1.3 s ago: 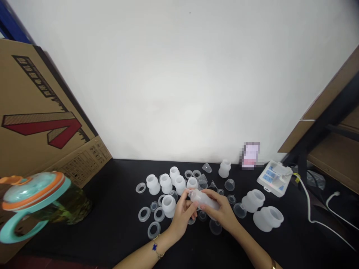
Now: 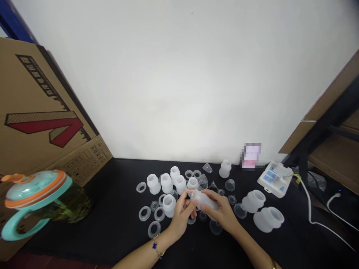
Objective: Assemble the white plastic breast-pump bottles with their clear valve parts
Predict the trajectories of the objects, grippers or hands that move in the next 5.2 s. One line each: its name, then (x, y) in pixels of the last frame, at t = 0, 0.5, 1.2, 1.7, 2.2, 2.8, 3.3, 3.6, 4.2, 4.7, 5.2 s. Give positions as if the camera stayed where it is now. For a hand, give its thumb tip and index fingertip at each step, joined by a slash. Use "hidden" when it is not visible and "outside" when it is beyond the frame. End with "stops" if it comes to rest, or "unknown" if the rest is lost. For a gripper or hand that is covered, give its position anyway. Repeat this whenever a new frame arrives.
frosted white plastic bottle: (205, 201) (206, 205) (209, 198) (207, 198) (203, 202) (198, 207) (198, 208) (199, 208) (199, 208) (201, 209) (202, 210)
clear plastic dome cap: (230, 185) (230, 185) (230, 185) (230, 185) (230, 185) (230, 185) (230, 185) (230, 185) (229, 184) (224, 178) (221, 177)
left hand: (197, 199)/(197, 193) (196, 201)/(197, 193) (204, 209)/(202, 190) (204, 207)/(199, 189) (202, 206)/(198, 189) (198, 208)/(194, 190) (201, 209)/(197, 189) (203, 210)/(199, 189) (204, 210)/(200, 190) (207, 213)/(202, 195) (207, 213)/(206, 195)
right hand: (200, 206)/(199, 194) (201, 207)/(199, 195) (216, 188)/(208, 181) (213, 189)/(206, 183) (210, 196)/(203, 188) (222, 183)/(221, 172) (229, 179)/(228, 169) (230, 182)/(231, 171) (230, 187)/(225, 176) (224, 178)/(225, 170) (224, 177)/(222, 171)

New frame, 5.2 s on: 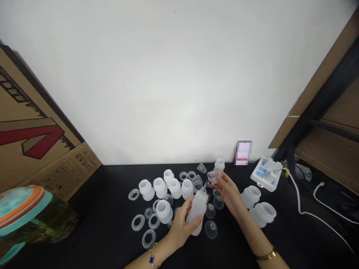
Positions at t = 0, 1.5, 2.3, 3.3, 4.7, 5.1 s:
clear plastic dome cap: (214, 177) (207, 184) (205, 185) stops
right hand: (218, 176)/(216, 171) (214, 181)/(208, 175) (211, 184)/(206, 177) (211, 186)/(206, 177) stops

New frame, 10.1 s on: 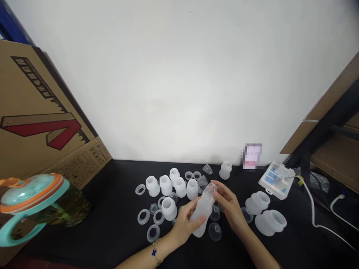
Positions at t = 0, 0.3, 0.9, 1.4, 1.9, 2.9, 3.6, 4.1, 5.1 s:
clear plastic dome cap: (211, 190) (211, 190) (211, 190) (210, 190) (209, 190) (209, 190) (205, 189) (203, 188) (198, 186)
left hand: (206, 216)/(207, 198) (206, 216)/(206, 199) (206, 216)/(207, 198) (206, 216)/(206, 197) (205, 216)/(199, 190) (205, 216)/(202, 192) (205, 215)/(196, 186) (204, 219)/(195, 186) (199, 212)/(191, 185)
right hand: (214, 191)/(211, 182) (214, 191)/(211, 181) (214, 192)/(211, 182) (214, 191)/(211, 181) (212, 191)/(210, 181) (212, 193)/(210, 182) (202, 208)/(210, 177) (198, 224)/(209, 180) (193, 232)/(202, 187)

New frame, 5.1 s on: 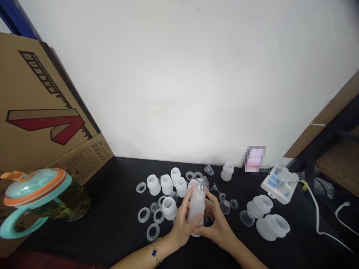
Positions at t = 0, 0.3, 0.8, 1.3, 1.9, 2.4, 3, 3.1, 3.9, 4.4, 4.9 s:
left hand: (200, 214)/(192, 186) (200, 214)/(192, 186) (200, 214)/(193, 188) (203, 216)/(201, 193) (202, 214)/(191, 185) (201, 215)/(194, 187) (201, 217)/(196, 190) (201, 216)/(197, 192) (202, 216)/(186, 184) (202, 217)/(194, 187) (202, 217)/(194, 190)
right hand: (194, 233)/(204, 188) (194, 233)/(203, 191) (194, 233)/(204, 195) (195, 234)/(205, 196) (195, 231)/(204, 195) (196, 232)/(205, 189) (196, 234)/(205, 191) (196, 233)/(206, 191) (197, 233)/(203, 195) (197, 233)/(204, 197) (196, 233)/(204, 199)

